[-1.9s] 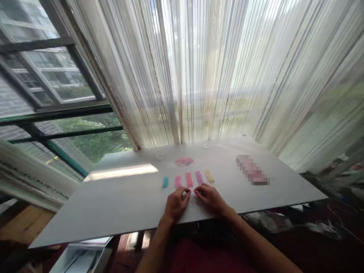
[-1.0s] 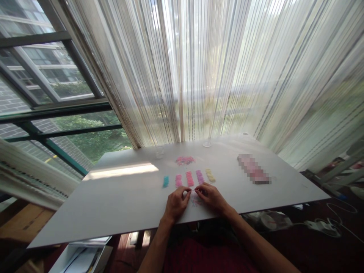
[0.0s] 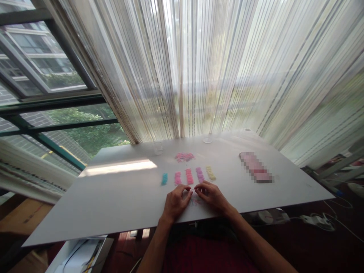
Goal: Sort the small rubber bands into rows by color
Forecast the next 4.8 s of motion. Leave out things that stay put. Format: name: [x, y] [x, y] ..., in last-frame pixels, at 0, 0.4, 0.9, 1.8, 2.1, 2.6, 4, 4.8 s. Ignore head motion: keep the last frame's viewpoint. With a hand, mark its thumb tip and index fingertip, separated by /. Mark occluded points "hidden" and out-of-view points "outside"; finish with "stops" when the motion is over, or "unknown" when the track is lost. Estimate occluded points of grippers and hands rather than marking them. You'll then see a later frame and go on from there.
pink rubber band: [192, 188] [192, 189] [192, 190] [193, 191] [193, 190] [193, 191] [194, 190] [179, 180]
left hand: [190, 192]/[191, 190] [190, 193]/[191, 193] [190, 193]/[191, 192] [191, 192]/[193, 193] [191, 193]/[193, 192] [191, 193]/[192, 194] [192, 192]/[194, 193] [177, 182]/[178, 182]

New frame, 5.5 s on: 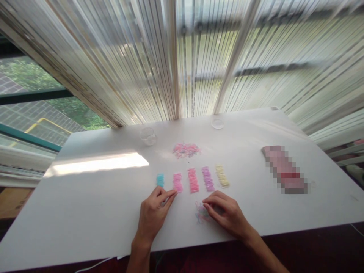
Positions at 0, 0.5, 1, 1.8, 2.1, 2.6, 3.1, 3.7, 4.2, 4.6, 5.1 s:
purple rubber band: hidden hidden hidden hidden hidden hidden hidden [205, 202] [212, 194] [213, 192] hidden
left hand: [175, 194]/[177, 191] [205, 195]/[208, 195] [199, 195]/[200, 196] [195, 209]/[198, 204] [201, 209]/[202, 209] [200, 208]/[200, 208] [196, 207]/[198, 205] [197, 204]/[200, 206] [202, 206]/[203, 202] [196, 210]/[199, 206] [202, 209]/[202, 205]
right hand: [206, 203]/[203, 207] [226, 201]/[223, 202] [214, 204]/[210, 203] [216, 200]/[211, 195] [218, 202]/[212, 200] [218, 202]/[212, 201] [216, 204]/[210, 203] [211, 205]/[204, 202] [218, 197]/[213, 197] [217, 195]/[212, 193] [208, 206]/[205, 208]

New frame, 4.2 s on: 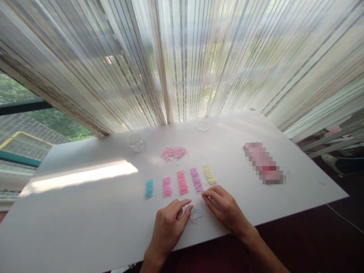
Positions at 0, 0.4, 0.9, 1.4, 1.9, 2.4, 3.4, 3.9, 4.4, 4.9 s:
yellow rubber band: hidden hidden [193, 205] [215, 183] [214, 184] hidden hidden hidden hidden hidden
teal rubber band: hidden hidden hidden [192, 207] [149, 196] [147, 197] hidden hidden hidden hidden
teal rubber band: hidden hidden hidden hidden hidden hidden [216, 190] [164, 192] [149, 198] hidden
left hand: [190, 206]/[192, 203] [185, 212]/[189, 207] [191, 210]/[192, 206] [190, 209]/[192, 206] [145, 200]/[146, 196] [140, 201]/[142, 196] [180, 205]/[184, 204] [173, 210]/[177, 210] [143, 223]/[147, 221] [150, 213]/[152, 211]
right hand: [205, 196]/[201, 197] [205, 194]/[200, 193] [197, 206]/[194, 208] [219, 184]/[217, 185] [220, 186]/[217, 185] [207, 202]/[203, 202] [220, 191]/[216, 193] [167, 191]/[167, 196] [152, 197]/[153, 199] [189, 208]/[186, 209]

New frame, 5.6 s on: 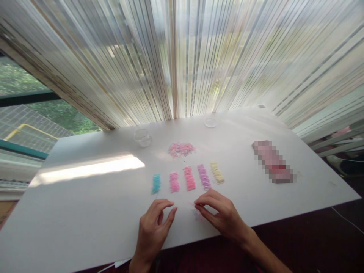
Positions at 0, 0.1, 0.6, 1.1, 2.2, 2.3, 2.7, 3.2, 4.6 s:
pink rubber band: hidden hidden [197, 200] [198, 196] [175, 191] [175, 191] [172, 188] [172, 186] hidden
left hand: [173, 208]/[173, 206] [163, 205]/[160, 201] [154, 199]/[153, 199] [154, 196]/[152, 195] [171, 195]/[174, 192] [171, 194]/[174, 192] [168, 187]/[170, 187] [167, 185]/[169, 184] [190, 203]/[193, 204]
right hand: [198, 205]/[195, 207] [200, 202]/[197, 204] [202, 199]/[198, 200] [202, 197]/[200, 197] [180, 190]/[177, 193] [180, 191]/[176, 191] [200, 197]/[196, 196] [204, 204]/[199, 204] [208, 199]/[204, 202]

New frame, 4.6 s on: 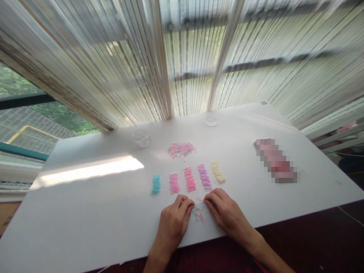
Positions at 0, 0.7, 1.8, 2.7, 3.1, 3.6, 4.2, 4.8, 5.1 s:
teal rubber band: hidden hidden hidden [184, 209] [166, 202] [154, 195] [154, 196] hidden hidden
pink rubber band: hidden hidden hidden hidden hidden [198, 201] [198, 201] [178, 196] [173, 192]
left hand: [190, 205]/[193, 206] [194, 207]/[198, 208] [169, 205]/[170, 200] [181, 214]/[184, 208] [164, 206]/[168, 202] [150, 199]/[151, 193] [187, 206]/[189, 200] [176, 200]/[180, 196] [169, 195]/[171, 189]
right hand: [208, 200]/[204, 203] [206, 205]/[202, 207] [211, 204]/[208, 208] [193, 208]/[190, 211] [196, 207]/[192, 207] [212, 201]/[207, 203] [207, 201]/[204, 203] [204, 207]/[198, 204] [207, 207]/[202, 206]

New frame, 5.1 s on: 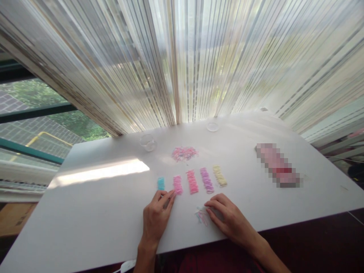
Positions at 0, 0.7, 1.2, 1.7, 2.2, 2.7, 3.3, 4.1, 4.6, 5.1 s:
teal rubber band: hidden [199, 208] [201, 208] [160, 197] [160, 198] hidden hidden hidden hidden hidden
yellow rubber band: hidden hidden hidden hidden hidden hidden [213, 203] [209, 205] [224, 186] [224, 188]
left hand: [174, 196]/[175, 191] [195, 208]/[198, 205] [198, 208]/[200, 208] [156, 202]/[157, 198] [157, 203]/[158, 197] [194, 213]/[197, 213] [193, 211]/[195, 213] [205, 205]/[205, 208] [194, 209]/[196, 207] [195, 211]/[199, 208]
right hand: [210, 209]/[204, 208] [209, 211]/[204, 209] [208, 208]/[203, 210] [210, 210]/[204, 211] [212, 212]/[206, 212] [206, 210]/[203, 213] [218, 202]/[214, 205] [213, 210]/[209, 206] [229, 187]/[225, 185] [228, 191]/[224, 192]

